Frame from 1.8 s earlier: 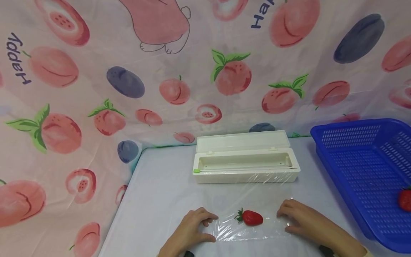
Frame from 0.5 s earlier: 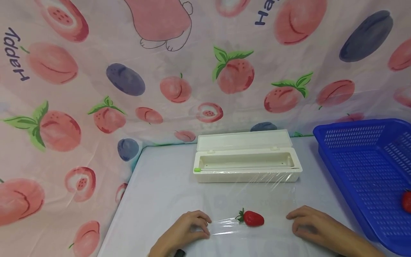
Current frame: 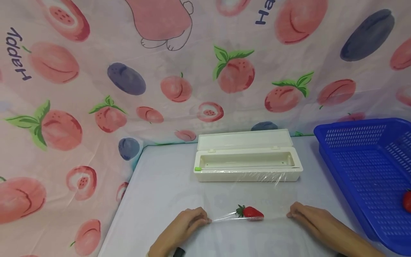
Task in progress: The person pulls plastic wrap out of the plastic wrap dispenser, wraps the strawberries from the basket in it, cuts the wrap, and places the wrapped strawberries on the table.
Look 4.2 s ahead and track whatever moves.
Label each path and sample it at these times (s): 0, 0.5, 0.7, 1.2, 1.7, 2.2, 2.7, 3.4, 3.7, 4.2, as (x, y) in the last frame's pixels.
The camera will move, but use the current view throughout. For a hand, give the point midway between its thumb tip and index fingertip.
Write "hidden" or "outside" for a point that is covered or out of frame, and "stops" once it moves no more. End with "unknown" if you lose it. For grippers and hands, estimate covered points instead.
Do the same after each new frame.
red strawberry with green leaves: (252, 213) (251, 210) (251, 208) (250, 207) (250, 206) (250, 206) (250, 203) stops
left hand: (209, 221) (209, 208) (209, 207) (209, 207) (206, 205) (210, 206) (213, 208) (213, 209) (211, 210) (210, 204)
right hand: (291, 215) (290, 204) (288, 202) (286, 200) (286, 200) (284, 202) (284, 205) (286, 208) (288, 208) (287, 202)

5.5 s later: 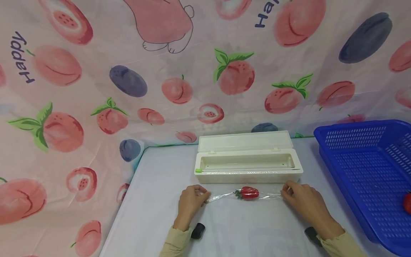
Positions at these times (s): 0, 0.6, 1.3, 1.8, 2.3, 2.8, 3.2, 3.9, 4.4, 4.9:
left hand: (209, 193) (210, 195) (210, 195) (206, 192) (200, 173) (205, 167) stops
right hand: (285, 193) (287, 194) (285, 191) (288, 192) (281, 184) (251, 176) (223, 175) (200, 172) (201, 170) (205, 170)

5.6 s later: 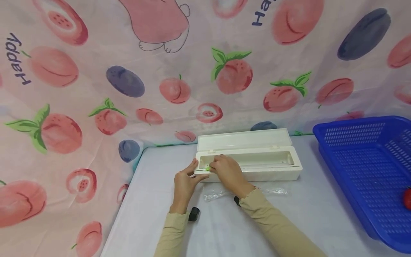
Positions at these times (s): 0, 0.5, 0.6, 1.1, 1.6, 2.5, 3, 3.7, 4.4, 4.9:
sheet of clear plastic wrap: (262, 188) (262, 188) (262, 188) (262, 188) (262, 188) (262, 188) (262, 188) (262, 188) (237, 189) (236, 187)
green slide cutter of the wrap dispenser: (208, 168) (233, 167) (238, 167) (253, 167) (272, 166) (288, 162) (294, 161) stops
right hand: (211, 169) (235, 170) (239, 169) (256, 168) (273, 167) (291, 163) (297, 162) (287, 162) (248, 188) (246, 186)

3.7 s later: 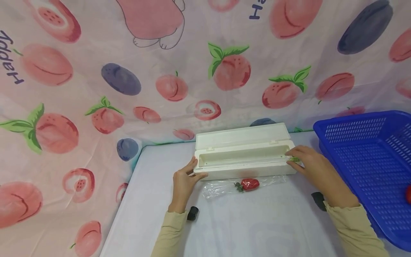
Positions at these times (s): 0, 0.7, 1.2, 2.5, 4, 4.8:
red strawberry with green leaves: (249, 184) (246, 185) (244, 184) (244, 193) (243, 195) (244, 198)
sheet of clear plastic wrap: (244, 185) (235, 188) (234, 186) (234, 192) (239, 195) (241, 197)
left hand: (203, 166) (203, 167) (203, 166) (200, 167) (241, 198) (241, 198)
right hand: (287, 159) (248, 186) (245, 184) (245, 195) (242, 194) (247, 199)

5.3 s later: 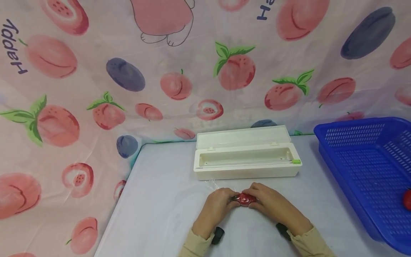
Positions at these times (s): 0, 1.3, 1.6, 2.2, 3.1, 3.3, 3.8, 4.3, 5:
red strawberry with green leaves: (244, 199) (244, 199) (245, 195) (245, 188) (241, 191) (240, 191) (241, 188) (241, 186) (241, 181)
sheet of clear plastic wrap: (243, 198) (244, 198) (244, 195) (245, 189) (242, 193) (242, 193) (244, 192) (243, 190) (243, 187)
left hand: (240, 199) (240, 198) (235, 188) (234, 182) (234, 181) (237, 182) (235, 174) (232, 179) (237, 177)
right hand: (246, 199) (245, 200) (246, 196) (247, 190) (243, 192) (243, 192) (244, 187) (244, 186) (243, 182)

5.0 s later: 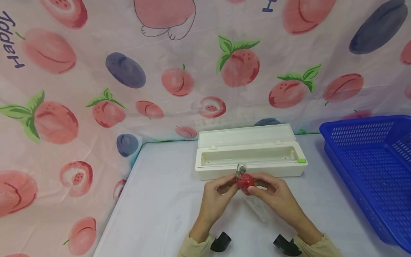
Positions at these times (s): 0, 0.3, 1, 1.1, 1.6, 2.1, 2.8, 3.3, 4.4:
left hand: (241, 178) (243, 178) (236, 177) (237, 178) (241, 180) (244, 184) (246, 185) (244, 183) (243, 182)
right hand: (247, 182) (245, 184) (242, 196) (243, 196) (246, 201) (251, 193) (250, 184) (245, 188) (247, 184)

